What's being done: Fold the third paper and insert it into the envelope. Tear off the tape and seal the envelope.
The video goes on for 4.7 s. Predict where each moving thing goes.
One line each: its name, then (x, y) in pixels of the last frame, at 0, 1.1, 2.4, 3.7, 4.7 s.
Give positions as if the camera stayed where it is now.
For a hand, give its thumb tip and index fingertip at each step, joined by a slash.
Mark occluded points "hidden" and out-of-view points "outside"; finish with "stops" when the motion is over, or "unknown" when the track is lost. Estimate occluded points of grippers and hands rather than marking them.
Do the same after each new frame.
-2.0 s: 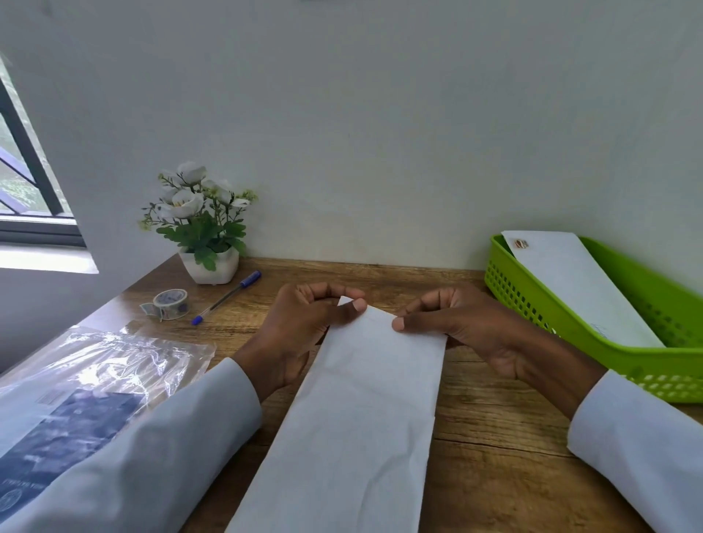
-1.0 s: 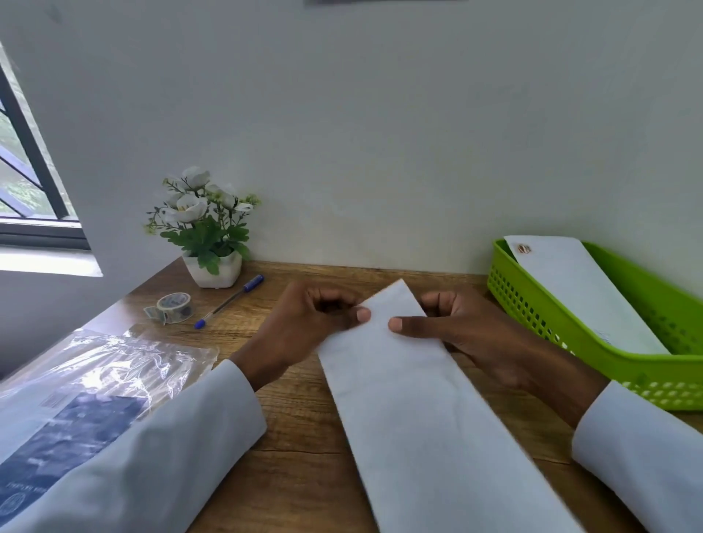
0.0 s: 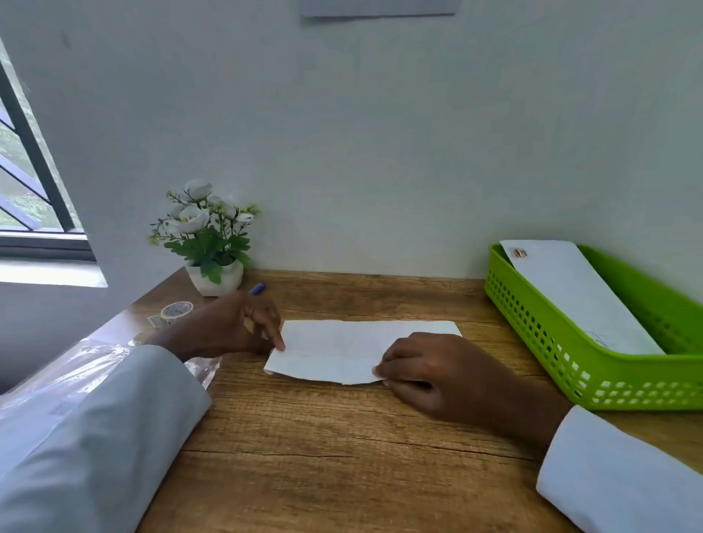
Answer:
white envelope: (368, 349) (363, 360) (358, 361) stops
roll of stamp-patterned tape: (177, 313) (177, 313) (165, 321) (210, 309) (209, 307)
left hand: (277, 351)/(289, 345) (280, 369)/(298, 327) (139, 322)/(174, 308) (210, 313)/(218, 303) (208, 311)/(214, 299)
right hand: (386, 383)/(374, 375) (428, 387)/(417, 344) (232, 313)/(225, 308) (227, 315)/(228, 304) (231, 312)/(230, 301)

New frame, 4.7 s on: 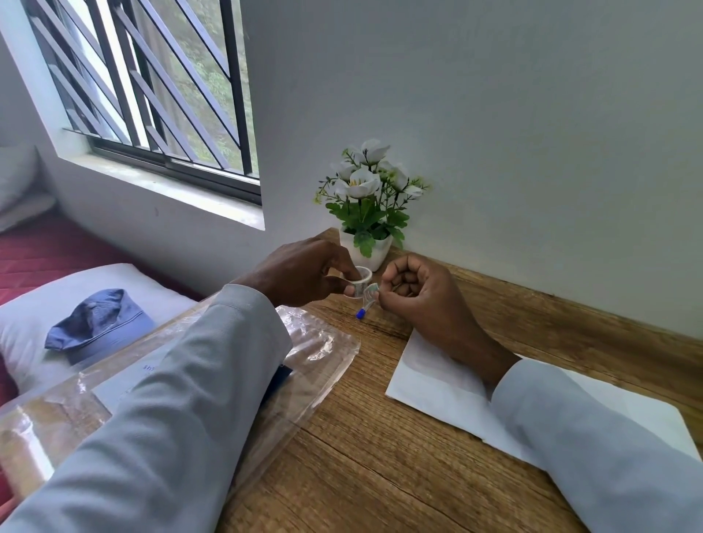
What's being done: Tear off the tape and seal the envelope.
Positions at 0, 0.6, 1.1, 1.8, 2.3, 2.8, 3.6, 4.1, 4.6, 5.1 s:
roll of stamp-patterned tape: (358, 281) (341, 286) stops
small teal stamp sticker: (371, 293) (377, 272) (448, 303) (642, 380) (680, 400) (663, 414) (664, 419) (665, 418) (653, 418) (650, 417)
left hand: (356, 286)/(362, 273) (365, 262)/(363, 263) (440, 299)/(435, 304) (620, 378)/(613, 399) (649, 417)/(638, 390) (664, 441)/(641, 379) (655, 437)/(654, 402) (667, 424)/(654, 410) (649, 418)/(642, 384) (635, 406)/(619, 372)
right hand: (379, 294)/(382, 283) (399, 263)/(399, 253) (478, 266)/(473, 263) (661, 394)/(685, 371) (694, 404)/outside (670, 418)/outside (665, 420)/outside (652, 422)/(702, 410) (653, 401)/(700, 415) (636, 402)/(689, 412)

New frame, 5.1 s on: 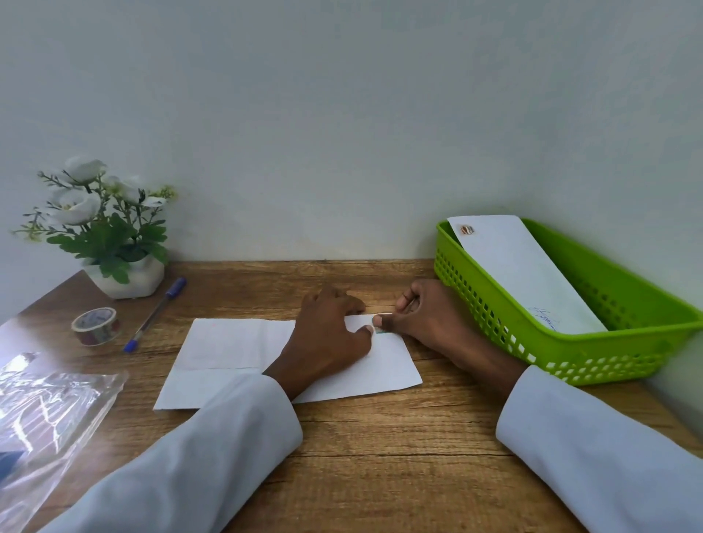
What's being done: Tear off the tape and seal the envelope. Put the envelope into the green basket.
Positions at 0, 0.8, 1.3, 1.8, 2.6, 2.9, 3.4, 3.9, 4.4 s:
white envelope: (288, 359) (288, 359) (295, 391) (294, 385) (339, 272) (514, 141) (546, 255) (538, 266) (534, 275)
small teal stamp sticker: (381, 324) (380, 334) (362, 339) (362, 326) (321, 140) (416, 14) (480, 186) (477, 208) (478, 223)
left hand: (372, 322)/(364, 301) (385, 341)/(354, 313) (354, 360)/(334, 349) (371, 353)/(345, 316) (326, 173)/(335, 181) (415, 81)/(417, 87) (484, 238)/(479, 237) (471, 247)/(475, 242) (477, 252)/(471, 244)
right hand: (371, 318)/(399, 311) (373, 338)/(386, 308) (373, 315)/(385, 306) (353, 372)/(368, 298) (366, 269)/(360, 265) (521, 126)/(518, 130) (550, 248)/(562, 243) (554, 259)/(561, 248) (544, 267)/(556, 253)

